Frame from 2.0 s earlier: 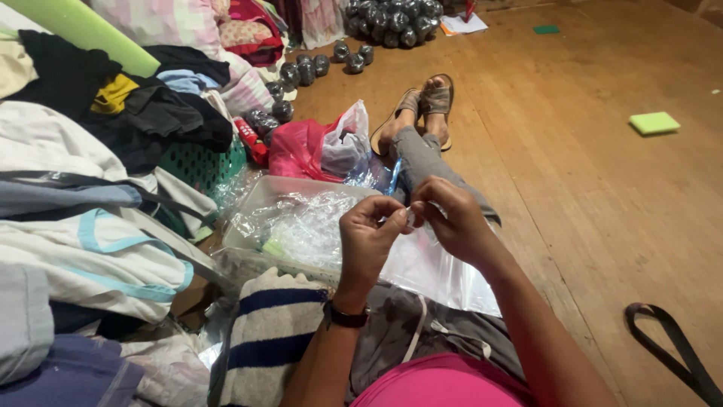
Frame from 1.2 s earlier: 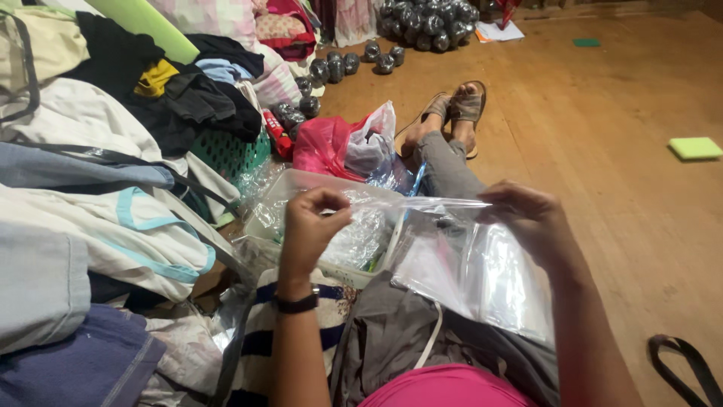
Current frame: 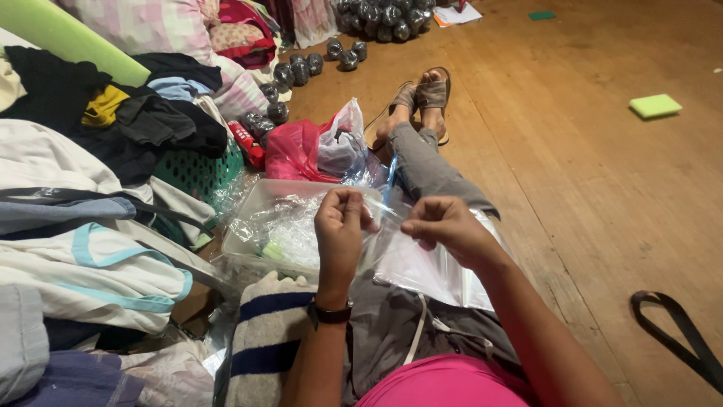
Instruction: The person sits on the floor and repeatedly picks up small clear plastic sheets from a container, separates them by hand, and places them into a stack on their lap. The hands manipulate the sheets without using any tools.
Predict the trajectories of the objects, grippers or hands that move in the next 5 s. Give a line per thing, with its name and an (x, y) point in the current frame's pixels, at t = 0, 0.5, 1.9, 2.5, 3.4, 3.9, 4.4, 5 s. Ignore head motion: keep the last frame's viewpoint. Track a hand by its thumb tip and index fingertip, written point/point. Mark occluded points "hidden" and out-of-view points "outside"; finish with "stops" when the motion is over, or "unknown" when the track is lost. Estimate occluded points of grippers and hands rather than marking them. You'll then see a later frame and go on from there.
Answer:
large clear plastic sheet: (401, 237) (397, 232) (411, 224) (413, 224) (412, 229) (399, 232) (401, 229) (429, 240)
crumpled clear plastic piece: hidden hidden (401, 200) (403, 205) (402, 209) (382, 213) stops
left hand: (358, 193)/(363, 199) (368, 196)/(367, 205) (377, 198)/(379, 200) (381, 209)/(389, 209) (389, 223)/(393, 222) (367, 197)/(374, 204) (372, 201)/(377, 206) (362, 201)/(370, 204)
right hand: (407, 226)/(414, 228) (399, 209)/(404, 226) (445, 174)/(431, 193) (445, 184)/(434, 191) (437, 188)/(425, 194) (404, 215)/(398, 216) (422, 190)/(413, 204) (416, 193)/(405, 194)

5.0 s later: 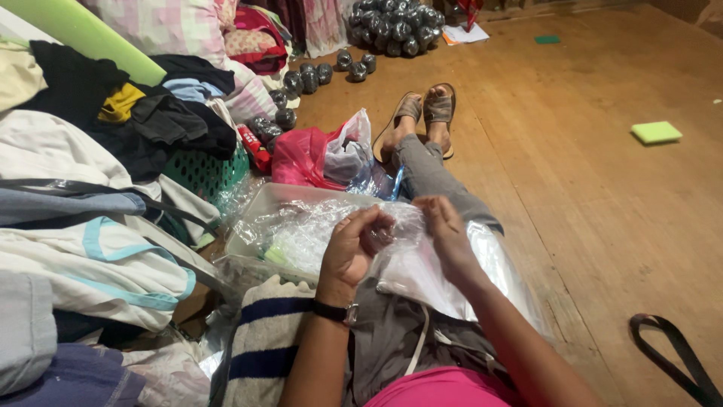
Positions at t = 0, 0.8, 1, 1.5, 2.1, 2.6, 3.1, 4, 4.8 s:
large clear plastic sheet: (435, 251) (448, 257) (451, 264) (440, 265) (444, 263) (452, 259) (450, 253) (433, 256) (440, 248)
crumpled clear plastic piece: (398, 223) (365, 183) (343, 218) (331, 228) (331, 224) (331, 224) hidden hidden hidden
left hand: (371, 209)/(378, 213) (319, 196)/(313, 181) (320, 217)/(325, 215) (331, 237)/(321, 247) (361, 244)/(343, 238) (396, 253)/(378, 209) (402, 236)/(401, 227) (338, 203)/(343, 201) (324, 217)/(329, 211)
right hand: (424, 204)/(413, 205) (451, 195)/(452, 195) (434, 221)/(445, 215) (442, 223)/(443, 219) (451, 218)/(447, 216) (462, 214)/(459, 211) (475, 213)/(464, 206) (473, 245)/(473, 237) (525, 192)/(521, 185)

